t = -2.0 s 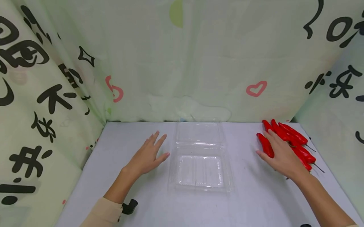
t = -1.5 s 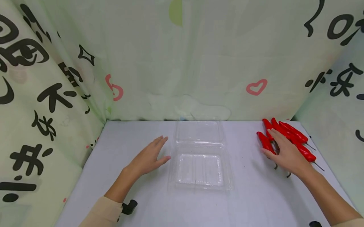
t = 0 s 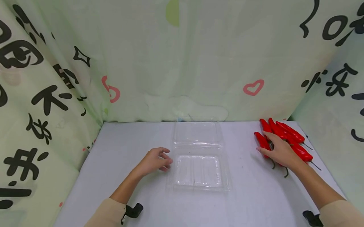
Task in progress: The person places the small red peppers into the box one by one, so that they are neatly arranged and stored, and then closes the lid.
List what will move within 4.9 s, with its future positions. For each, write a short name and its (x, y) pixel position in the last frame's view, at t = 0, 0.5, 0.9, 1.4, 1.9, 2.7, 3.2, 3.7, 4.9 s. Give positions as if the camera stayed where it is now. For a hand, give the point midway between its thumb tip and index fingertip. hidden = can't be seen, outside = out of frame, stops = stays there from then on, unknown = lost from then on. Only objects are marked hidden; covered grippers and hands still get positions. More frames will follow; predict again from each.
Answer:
small red pepper: (263, 144) (263, 144) (263, 144) (262, 143) (260, 143) (260, 142) (262, 142) (259, 139) (235, 141)
right hand: (266, 141) (265, 140) (265, 141) (263, 142) (264, 145) (264, 144) (266, 144) (265, 142) (244, 143)

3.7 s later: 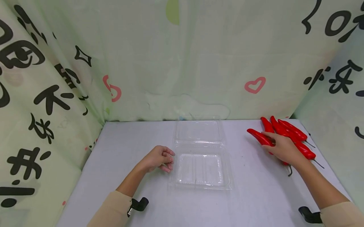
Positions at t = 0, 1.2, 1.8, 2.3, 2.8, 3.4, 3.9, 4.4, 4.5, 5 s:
small red pepper: (262, 138) (237, 140) (224, 144) (210, 148) (203, 151) (196, 152) (196, 156) stops
right hand: (268, 141) (246, 142) (233, 145) (220, 148) (213, 151) (207, 153) (206, 157) stops

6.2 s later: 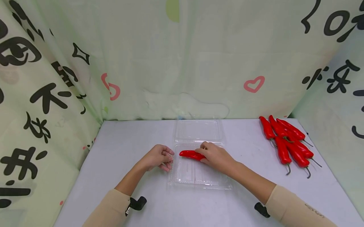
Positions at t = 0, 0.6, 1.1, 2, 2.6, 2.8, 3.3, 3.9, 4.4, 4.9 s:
right hand: (206, 155) (206, 154) (206, 154) (212, 152) (230, 146) (238, 144) (260, 142) (280, 143) (284, 146) (283, 148)

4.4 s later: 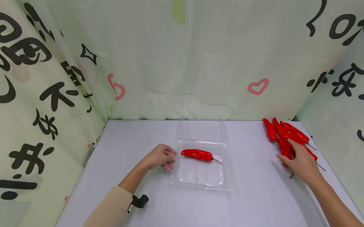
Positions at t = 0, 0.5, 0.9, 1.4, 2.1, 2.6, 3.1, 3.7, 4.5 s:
small red pepper: (286, 152) (286, 152) (284, 153) (283, 154) (285, 153) (287, 152) (288, 150) (285, 146) (260, 139)
right hand: (287, 149) (286, 151) (285, 154) (284, 156) (287, 155) (289, 154) (290, 151) (286, 147) (266, 142)

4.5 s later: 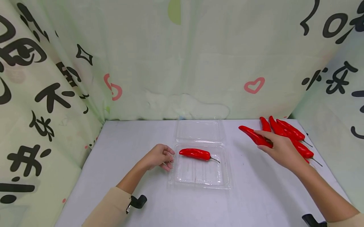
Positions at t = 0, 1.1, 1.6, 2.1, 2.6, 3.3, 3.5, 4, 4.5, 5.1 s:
small red pepper: (257, 137) (224, 140) (213, 147) (205, 152) (199, 154) (196, 160) stops
right hand: (263, 140) (233, 142) (222, 148) (215, 152) (211, 155) (207, 160) stops

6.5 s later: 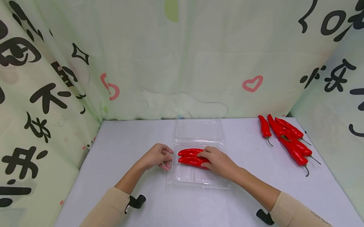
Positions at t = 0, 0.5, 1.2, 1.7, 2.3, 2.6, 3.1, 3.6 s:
right hand: (207, 161) (210, 159) (228, 147) (253, 142) (279, 143) (290, 145) (298, 148) (296, 151)

